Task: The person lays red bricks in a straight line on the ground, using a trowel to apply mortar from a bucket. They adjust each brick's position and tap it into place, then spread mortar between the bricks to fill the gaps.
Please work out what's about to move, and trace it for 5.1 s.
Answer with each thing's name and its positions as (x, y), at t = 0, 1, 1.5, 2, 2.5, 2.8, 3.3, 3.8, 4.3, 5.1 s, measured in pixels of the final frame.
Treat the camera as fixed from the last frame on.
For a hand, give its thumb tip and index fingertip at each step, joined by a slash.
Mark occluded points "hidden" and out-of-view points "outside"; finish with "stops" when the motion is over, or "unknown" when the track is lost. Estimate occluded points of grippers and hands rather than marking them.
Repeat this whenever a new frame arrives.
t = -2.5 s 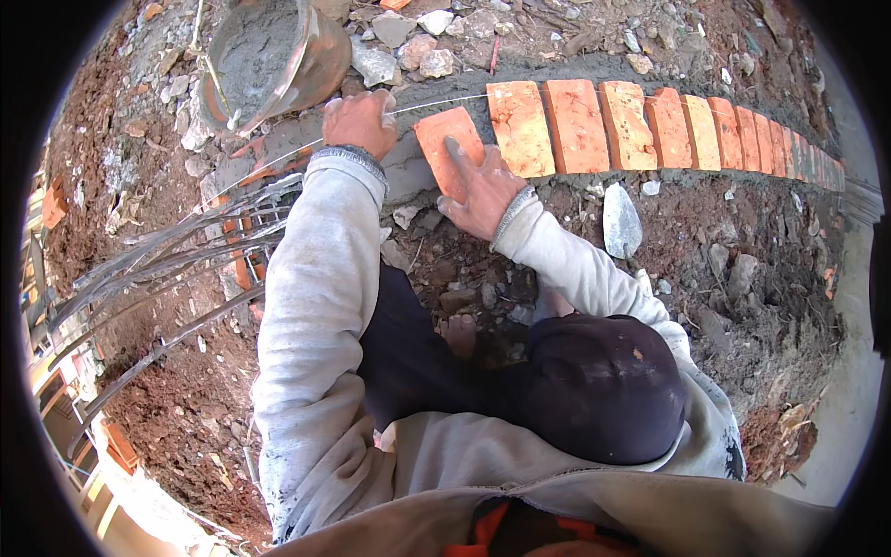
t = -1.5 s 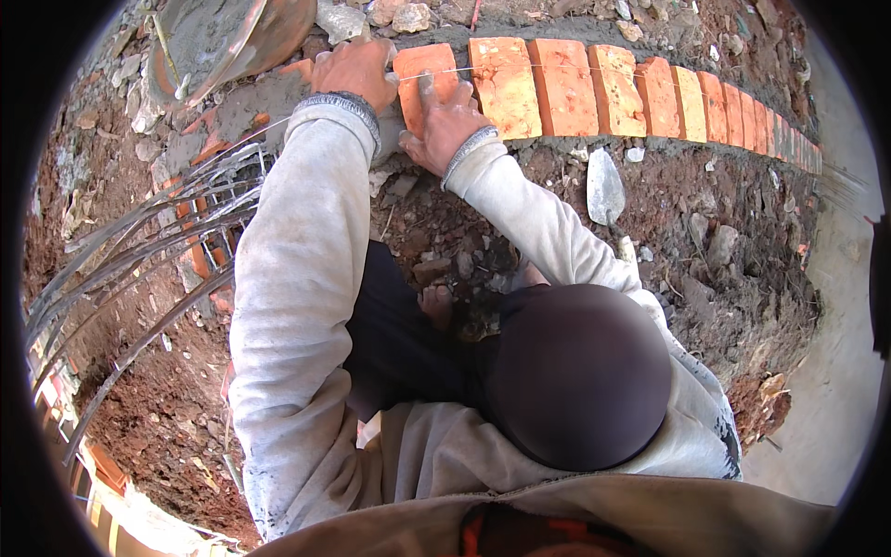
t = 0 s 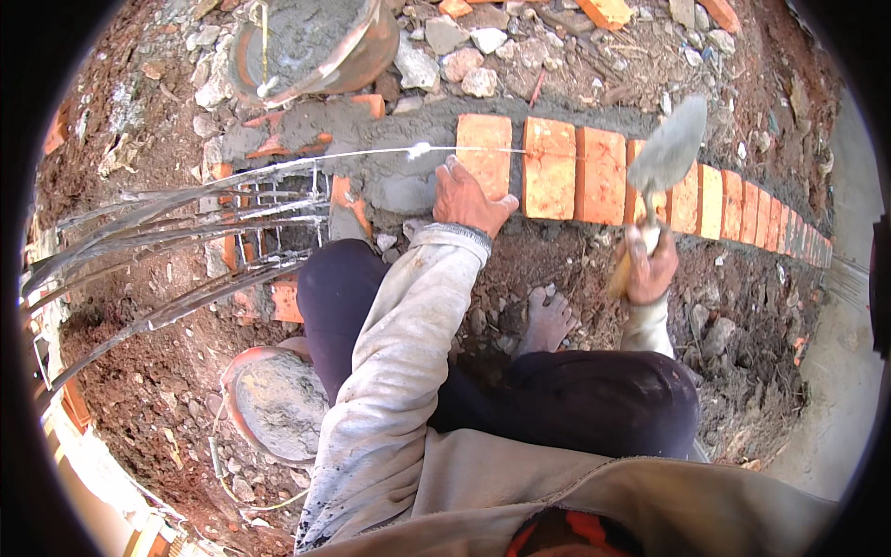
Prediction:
red clay brick: (483, 156) (525, 325) (454, 280) (449, 272) (438, 269) (435, 267) (427, 267) (418, 286) (428, 272) (411, 281)
steel trowel with wooden handle: (657, 174) (564, 16) outside (302, 36) (324, 47) (299, 15) (338, 9) (323, 26) (335, 33) (358, 9)
left hand: (509, 200)/(448, 159) (491, 383)/(528, 268) (454, 339)/(475, 257) (449, 315)/(443, 252) (440, 300)/(440, 246) (435, 296)/(436, 243) (426, 298)/(422, 241) (421, 327)/(418, 258) (429, 308)/(420, 250) (415, 314)/(420, 269)
right hand: (632, 230)/(639, 222) (644, 99)/(650, 59) outside (335, 22)/(330, 10) (334, 38)/(347, 25) (327, 8)/outside outside (342, 23)/(350, 9) (338, 34)/(349, 12) (376, 1)/outside

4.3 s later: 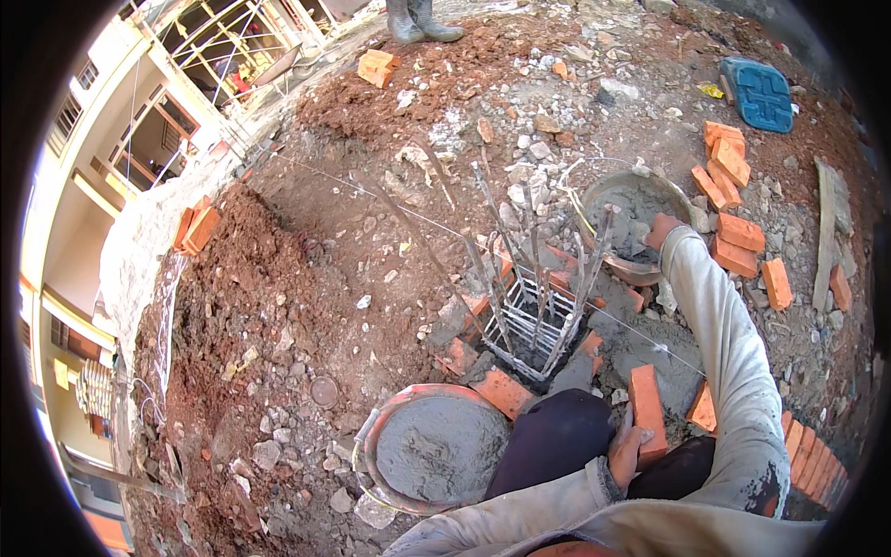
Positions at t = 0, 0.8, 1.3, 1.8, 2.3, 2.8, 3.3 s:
red clay brick: (647, 414) (645, 411) (625, 404) (637, 406) (642, 412) stops
steel trowel with wooden handle: (639, 237) (663, 233) (697, 353) (702, 371) (687, 393) (685, 372) (700, 389)
left hand: (645, 431)/(641, 402) (643, 428)/(647, 409) (639, 410)/(605, 410) (652, 415)/(645, 408) (658, 423)/(650, 415) (659, 423)/(646, 416) (656, 425)/(645, 420)
right hand: (647, 241)/(654, 230) (680, 238)/(684, 235) (737, 370)/(734, 372) (716, 417)/(720, 395) (714, 413)/(714, 404) (703, 408)/(709, 393) (711, 421)/(720, 406)

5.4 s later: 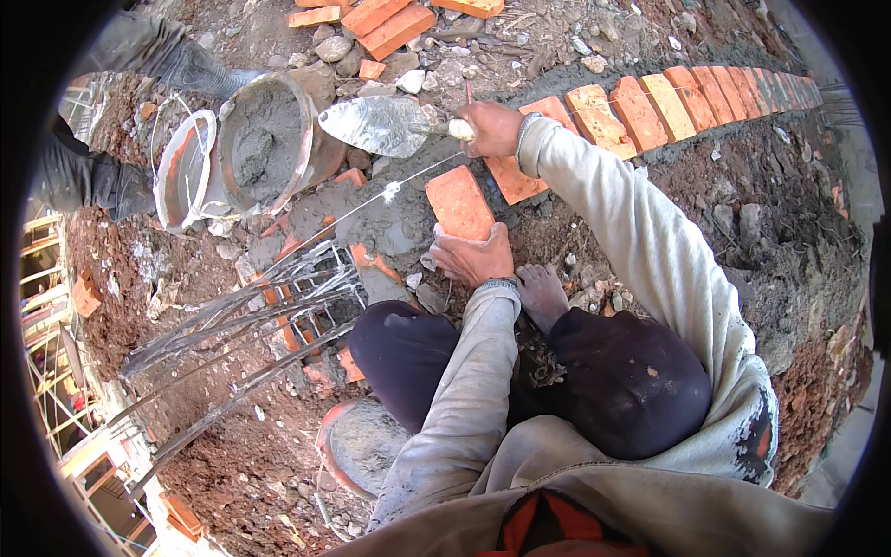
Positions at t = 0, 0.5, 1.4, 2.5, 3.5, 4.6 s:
red clay brick: (461, 207) (459, 179) (460, 186) stops
steel trowel with wooden handle: (393, 127) (438, 94) (524, 72) (533, 99) (517, 91) (520, 100)
left hand: (492, 230)/(435, 230) (498, 204)/(453, 183) (472, 200)/(446, 142) (453, 200)/(433, 143) stops
right hand: (468, 148)/(463, 131) (497, 137)/(501, 116) (478, 126)/(478, 100) (487, 142)/(486, 120) (478, 137)/(475, 113) (474, 148)/(469, 124)

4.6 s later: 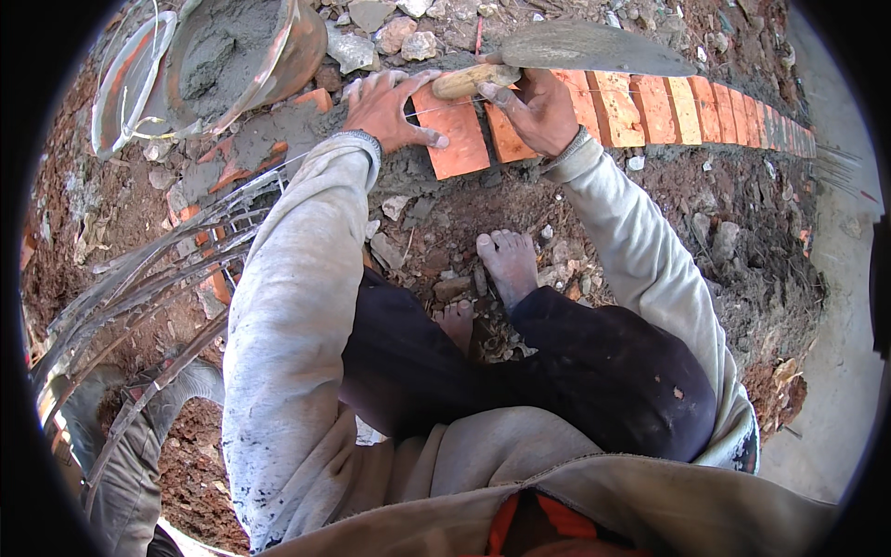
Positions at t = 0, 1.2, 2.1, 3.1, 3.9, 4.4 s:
steel trowel with wooden handle: (560, 54) (697, 166) (657, 103) (381, 53) (402, 36) (412, 38)
red clay brick: hidden outside (424, 159) (361, 192) (383, 136) (386, 135)
left hand: (438, 143)/(435, 74) outside (422, 210)/(367, 182) (385, 225)/(334, 220) (425, 172)/(369, 144) (430, 169)/(376, 144)
right hand: (488, 89)/(489, 62) (681, 216)/(681, 207) (640, 166)/(644, 154) (399, 119)/(407, 99) (411, 101)/(412, 97) (424, 99)/(429, 93)

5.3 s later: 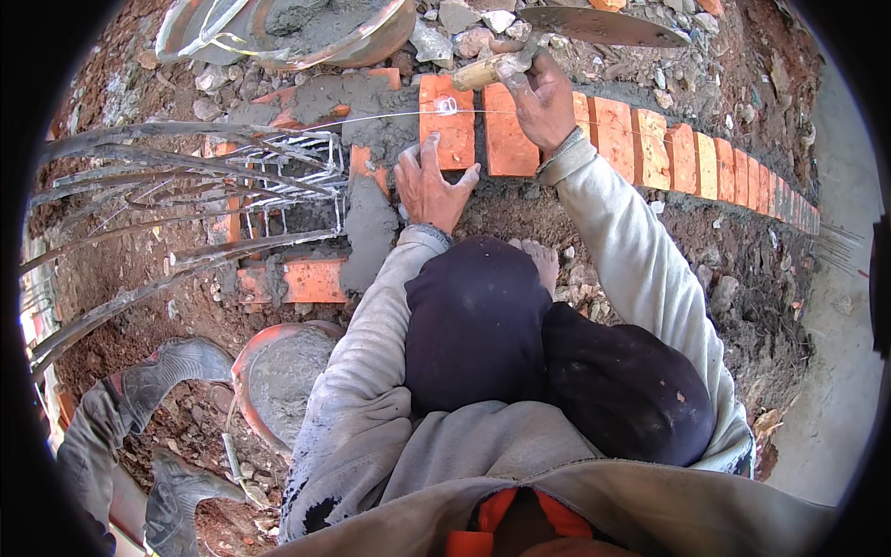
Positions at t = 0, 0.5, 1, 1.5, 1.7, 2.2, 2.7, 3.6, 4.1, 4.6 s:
steel trowel with wooden handle: (571, 32) (568, 38) (568, 39) (562, 43) (561, 40) (546, 36) (570, 37) (554, 29) (571, 33) (684, 180)
left hand: (474, 171)/(432, 137) (473, 173)/(440, 140) (473, 178)/(441, 143) (476, 178)/(447, 139) (476, 178)/(448, 139) (476, 177)/(447, 137) (470, 184)/(434, 136) (470, 183)/(431, 137) (476, 180)/(438, 136) (456, 158)/(445, 160)
right hand: (503, 66)/(497, 49) (507, 74)/(505, 59) (508, 72)/(502, 57) (502, 79)/(501, 63) (500, 80)/(499, 64) (488, 76)/(488, 59) (507, 70)/(504, 54) (499, 70)/(499, 53) (513, 70)/(513, 54) (650, 225)/(657, 216)

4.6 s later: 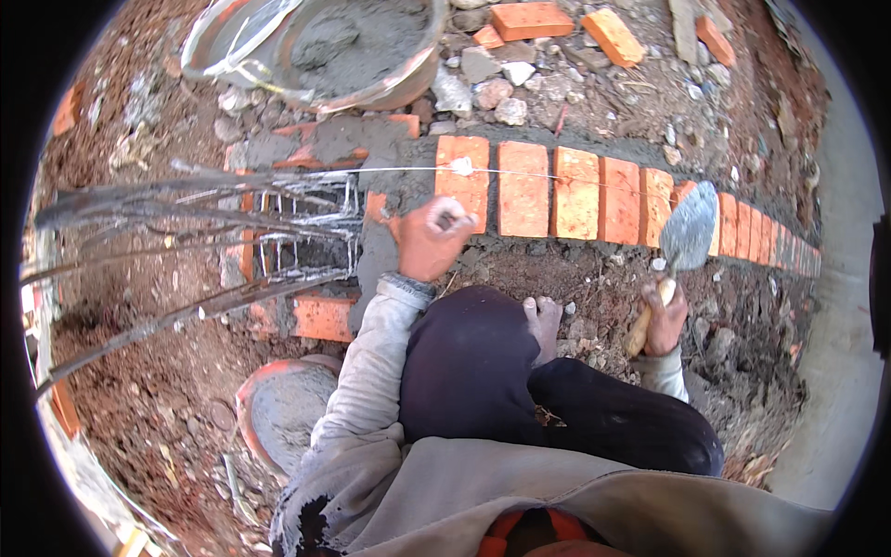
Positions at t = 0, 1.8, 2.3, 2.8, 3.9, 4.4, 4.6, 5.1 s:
steel trowel with wooden handle: (684, 245) (653, 504) (731, 369) (552, 32) (331, 48) (402, 45) (385, 21) (379, 57)
right hand: (648, 288)/(656, 279) (648, 536)/(657, 525) (739, 408)/(742, 393) (640, 82)/(616, 53) (366, 44)/(348, 57) (436, 40)/(435, 33) (442, 28)/(428, 20) (394, 81)/(393, 82)

